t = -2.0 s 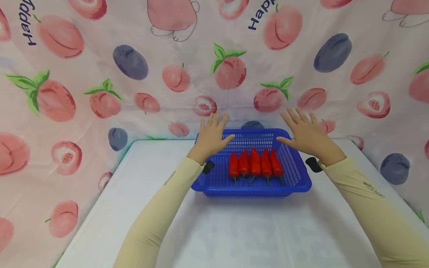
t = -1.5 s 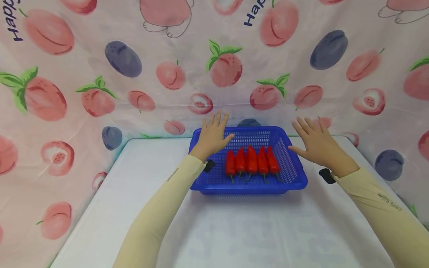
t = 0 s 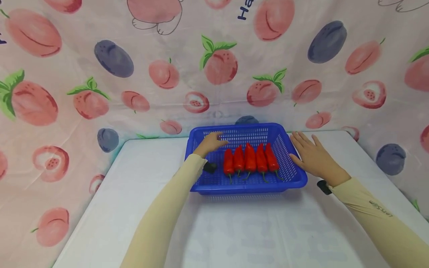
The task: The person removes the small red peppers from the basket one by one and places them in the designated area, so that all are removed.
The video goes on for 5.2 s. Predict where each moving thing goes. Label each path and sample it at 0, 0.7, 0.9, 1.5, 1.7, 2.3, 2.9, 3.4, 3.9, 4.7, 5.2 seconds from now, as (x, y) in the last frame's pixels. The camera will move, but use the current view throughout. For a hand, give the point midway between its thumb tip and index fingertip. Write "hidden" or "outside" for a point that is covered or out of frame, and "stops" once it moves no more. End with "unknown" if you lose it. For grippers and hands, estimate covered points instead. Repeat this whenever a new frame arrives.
left hand: (227, 137) (225, 147) (225, 150) (228, 150) (228, 152) (229, 155) (230, 159) (231, 164) (233, 162) (226, 161) (227, 158)

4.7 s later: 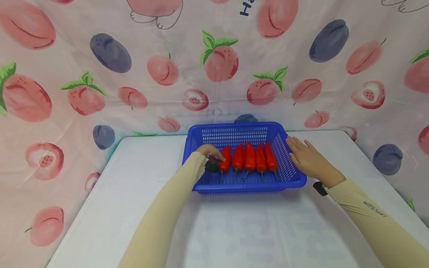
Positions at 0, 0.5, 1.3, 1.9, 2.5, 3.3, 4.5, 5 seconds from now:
small red pepper: (225, 159) (225, 159) (225, 159) (226, 158) (227, 150) (227, 138) (227, 126) (209, 125)
left hand: (225, 160) (225, 157) (228, 157) (227, 155) (229, 148) (227, 134) (226, 123) (208, 122)

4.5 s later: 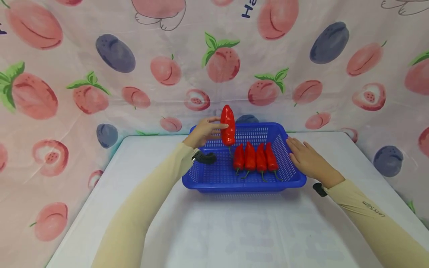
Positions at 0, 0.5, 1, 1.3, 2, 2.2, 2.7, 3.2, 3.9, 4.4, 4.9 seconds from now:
small red pepper: (228, 126) (211, 125) (190, 125) (176, 125) (151, 129) (151, 133) (156, 144) (156, 155) (159, 158) stops
left hand: (227, 122) (210, 122) (189, 122) (175, 121) (151, 125) (152, 130) (157, 141) (157, 152) stops

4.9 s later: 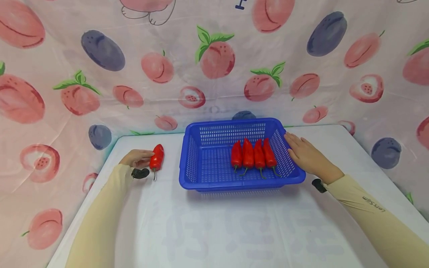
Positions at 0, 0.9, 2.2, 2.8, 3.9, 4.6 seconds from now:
left hand: (155, 153) (156, 152) (143, 141) (140, 132) (175, 120) (201, 121)

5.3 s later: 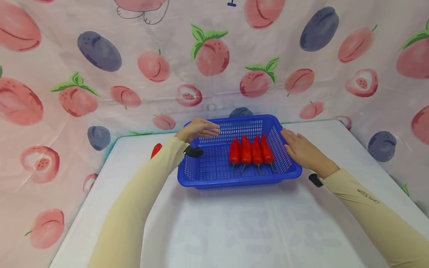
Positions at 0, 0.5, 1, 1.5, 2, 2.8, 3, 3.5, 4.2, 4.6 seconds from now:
left hand: (219, 127) (227, 130) (228, 138) (228, 142) (231, 144) stops

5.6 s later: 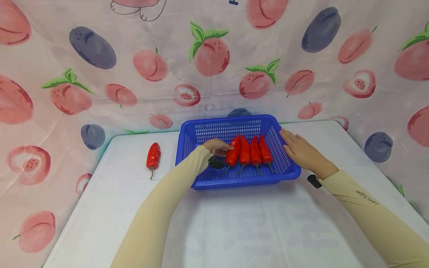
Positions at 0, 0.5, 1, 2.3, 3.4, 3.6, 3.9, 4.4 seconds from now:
small red pepper: (233, 152) (233, 150) (233, 149) (234, 132) (228, 125) (225, 122) (219, 121) (207, 118)
left hand: (235, 149) (234, 148) (234, 146) (233, 128) (226, 121) (222, 119) (217, 118) (205, 115)

